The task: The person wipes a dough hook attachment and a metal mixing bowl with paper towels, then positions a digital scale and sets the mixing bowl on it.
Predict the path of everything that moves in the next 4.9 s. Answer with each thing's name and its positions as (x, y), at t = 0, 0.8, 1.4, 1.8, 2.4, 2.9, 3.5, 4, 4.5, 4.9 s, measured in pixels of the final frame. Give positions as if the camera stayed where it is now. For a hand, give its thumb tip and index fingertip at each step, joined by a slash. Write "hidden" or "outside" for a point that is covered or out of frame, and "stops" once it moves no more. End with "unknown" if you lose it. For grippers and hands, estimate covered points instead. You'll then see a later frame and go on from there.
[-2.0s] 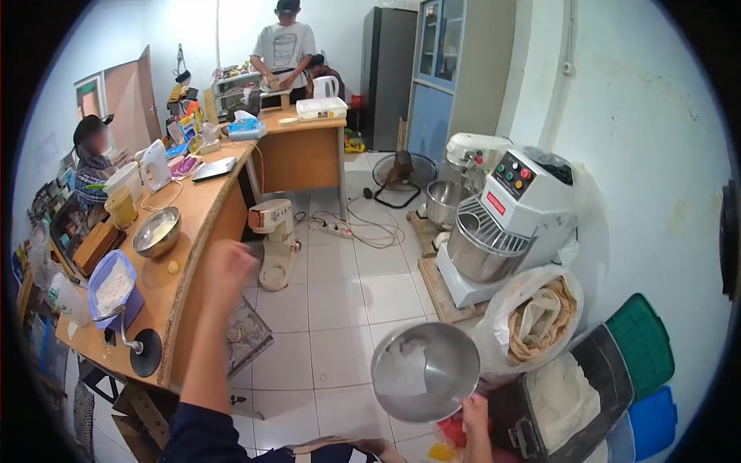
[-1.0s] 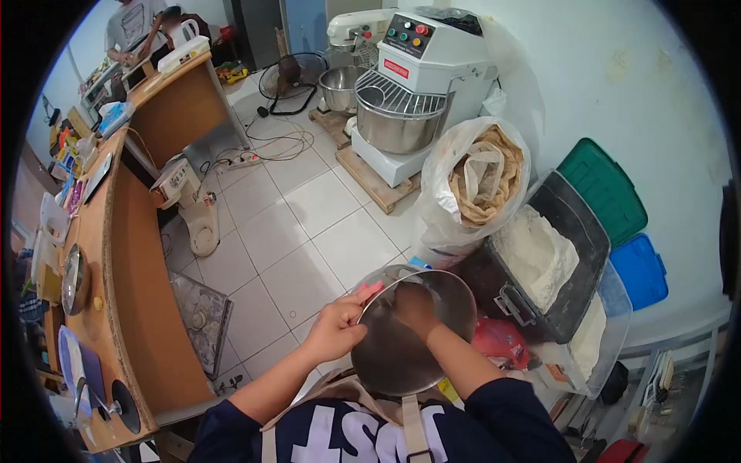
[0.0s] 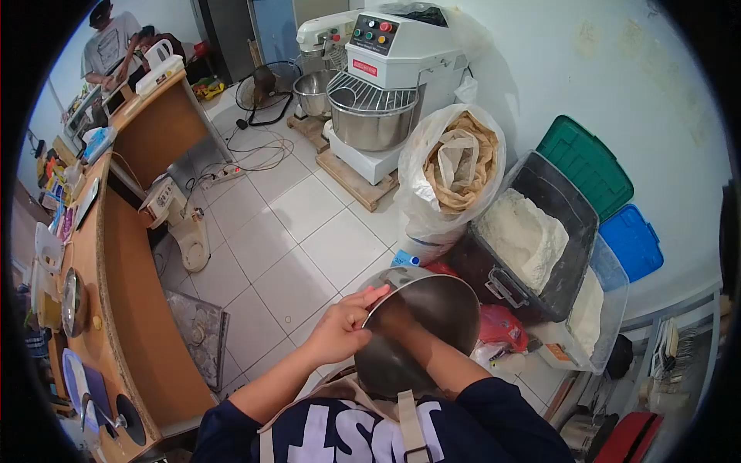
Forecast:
large steel mixing bowl: (417, 331) (378, 331) (359, 333) (362, 338) (371, 336) (377, 329) (373, 324) (379, 337) stops
white paper towel: hidden hidden hidden hidden (337, 381) (322, 352) (318, 371) (400, 266) (362, 378) (395, 322)
left hand: (363, 332)/(350, 330) (355, 290)/(348, 290) (375, 276)/(394, 270) (376, 287)/(402, 273) (374, 287)/(394, 276) (377, 278)/(402, 268) (371, 257)/(406, 269) (391, 257)/(401, 268) (405, 260)/(418, 276) (409, 267)/(414, 280)
right hand: (364, 313)/(362, 298) (310, 330)/(311, 307) (336, 317)/(330, 305) (332, 320)/(326, 313) (345, 383)/(335, 379) (325, 356)/(316, 349) (322, 364)/(322, 357) (395, 304)/(389, 294) (373, 378)/(361, 371) (383, 346)/(376, 334)

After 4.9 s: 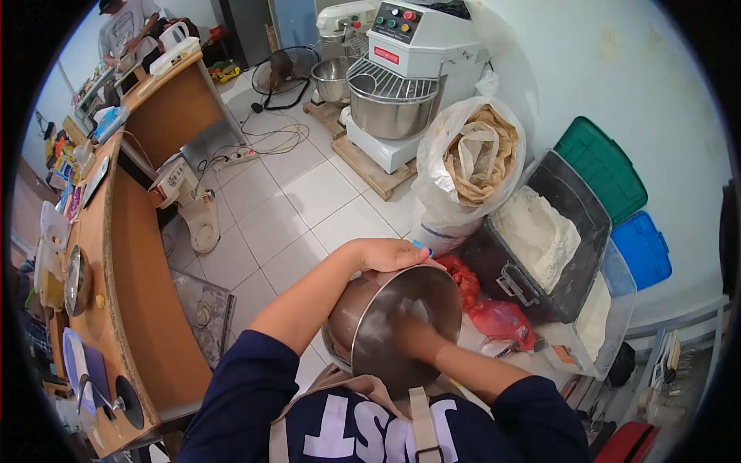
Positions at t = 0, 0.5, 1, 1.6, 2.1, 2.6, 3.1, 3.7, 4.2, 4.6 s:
large steel mixing bowl: (395, 324) (402, 330) (401, 328) (402, 329) (403, 332) (400, 331) (405, 332) (410, 323) (405, 319) (399, 319)
white paper towel: (408, 313) (385, 326) (361, 339) hidden hidden (364, 311) (386, 341) (397, 320) (407, 298) (415, 280)
left hand: (430, 255)/(433, 269) (436, 260)/(443, 276) (427, 260)/(438, 274) (427, 259)/(442, 269) (428, 261)/(446, 270) (413, 253)/(431, 269) (412, 256)/(429, 271) (413, 251)/(435, 263) (409, 245)/(428, 257) (416, 241)/(426, 260)
right hand: (394, 336)/(387, 324) (367, 292)/(360, 281) (363, 327)/(359, 321) (398, 301)/(391, 293) (380, 295)/(373, 287) (360, 300)/(361, 280) (380, 321)/(377, 315) (350, 293)/(353, 287) (351, 347)/(347, 342) (421, 290)/(420, 284)

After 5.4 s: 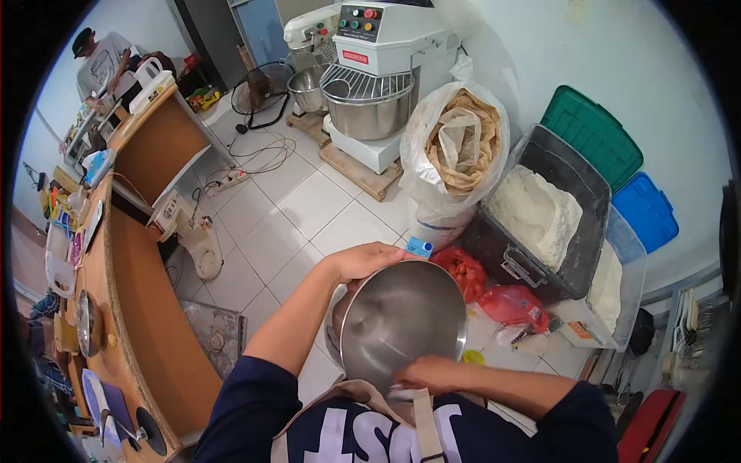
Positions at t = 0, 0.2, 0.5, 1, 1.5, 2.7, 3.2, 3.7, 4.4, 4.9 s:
large steel mixing bowl: (398, 325) (403, 330) (382, 327) (312, 309) (343, 330) (247, 335) (247, 278) (216, 277) (316, 219) (321, 222)
white paper towel: (399, 391) (458, 316) (473, 311) (393, 330) (388, 244) hidden hidden hidden hidden hidden
left hand: (406, 252)/(419, 263) (405, 266)/(420, 263) (354, 275)/(359, 270) (268, 260)/(264, 258) (318, 261)/(301, 252) (211, 284)/(197, 285) (201, 294)/(199, 303) (179, 297)/(180, 305) (116, 219)/(113, 226) (89, 217)/(81, 244)
right hand: (410, 384)/(406, 381) (466, 299)/(460, 294) (475, 309)/(477, 304) (394, 349)/(396, 334) (412, 262)/(386, 249) (350, 240)/(346, 245) (381, 250)/(381, 253) (256, 251)/(256, 243) (349, 209)/(351, 213) (348, 214)/(349, 217)

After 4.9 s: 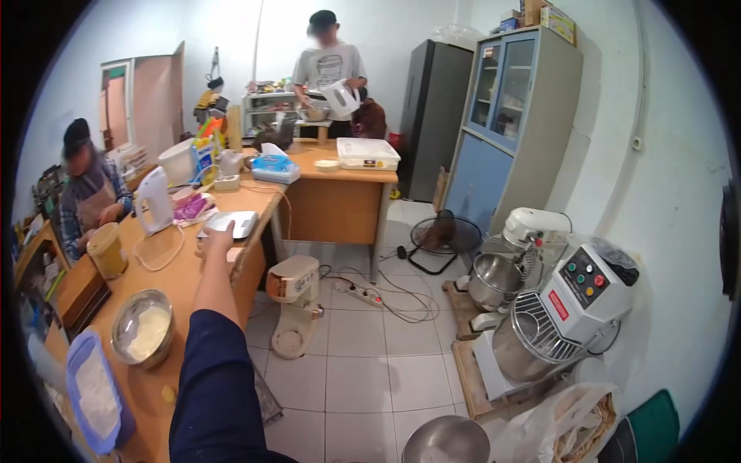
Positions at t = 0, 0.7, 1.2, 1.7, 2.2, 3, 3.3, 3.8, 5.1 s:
large steel mixing bowl: (446, 446) hidden hidden (456, 462) outside outside outside outside hidden
silver digital kitchen scale: (229, 225) hidden hidden (273, 192) (478, 331) (364, 453) outside outside (204, 461)

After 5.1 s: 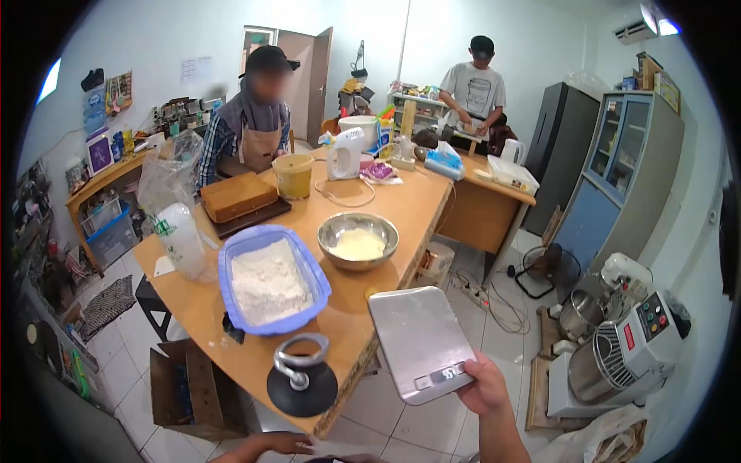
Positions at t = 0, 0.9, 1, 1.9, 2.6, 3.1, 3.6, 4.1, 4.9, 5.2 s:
large steel mixing bowl: hidden hidden hidden outside (530, 303) (505, 329) (493, 438) (497, 455) outside outside
silver digital kitchen scale: (423, 344) (392, 243) (391, 248) (393, 248) (393, 248) (393, 248) (393, 248) (393, 248) (460, 432) (454, 454)
left hand: (309, 452)/(310, 445) (336, 444)/(335, 442) (354, 445)/(353, 443) (351, 438)/(347, 436) (354, 447)/(354, 445) (381, 427)/(383, 424) (411, 327)/(419, 324) (403, 247)/(422, 252) (454, 440)/(448, 451) (449, 461)/outside
right hand: (468, 358)/(453, 346) (418, 242)/(414, 249) (422, 253)/(422, 257) outside (544, 346)/(544, 345) (522, 364)/(523, 362) (501, 461)/(502, 455) outside outside outside

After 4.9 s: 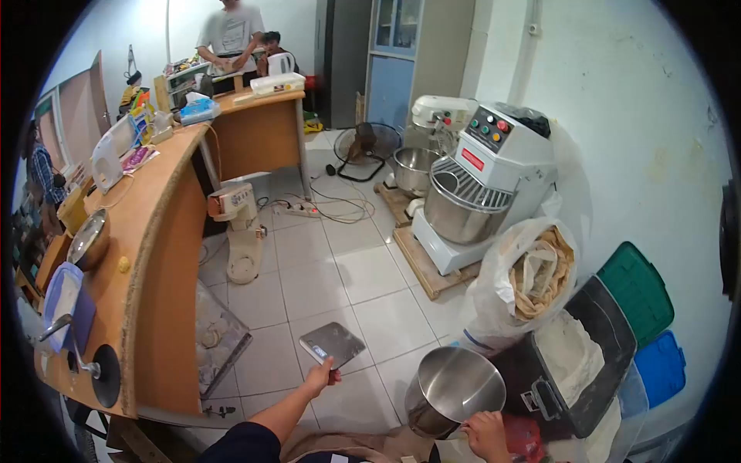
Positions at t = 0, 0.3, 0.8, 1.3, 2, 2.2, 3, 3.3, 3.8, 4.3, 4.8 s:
large steel mixing bowl: (456, 390) (494, 396) (515, 388) (518, 388) (426, 357) (409, 346) (408, 352) stops
silver digital kitchen scale: (332, 345) (361, 367) (379, 371) (387, 380) stops
left hand: (330, 357)/(338, 371) (361, 377)/(363, 389) (382, 378)/(386, 391) (393, 391)/(396, 399) (278, 417)/(275, 421) (272, 462)/(269, 462) (282, 447)/(272, 444) (273, 441)/(256, 434) (262, 446)/(245, 436) stops
right hand: (468, 430)/(468, 424) (506, 437)/(506, 434) (524, 428)/(525, 426) (527, 427)/(527, 423) (441, 389)/(441, 387) (421, 374)/(421, 373) (412, 379)/(414, 372) (390, 408)/(390, 396) (387, 399)/(395, 386) (393, 395)/(397, 392) (396, 397)/(398, 389)

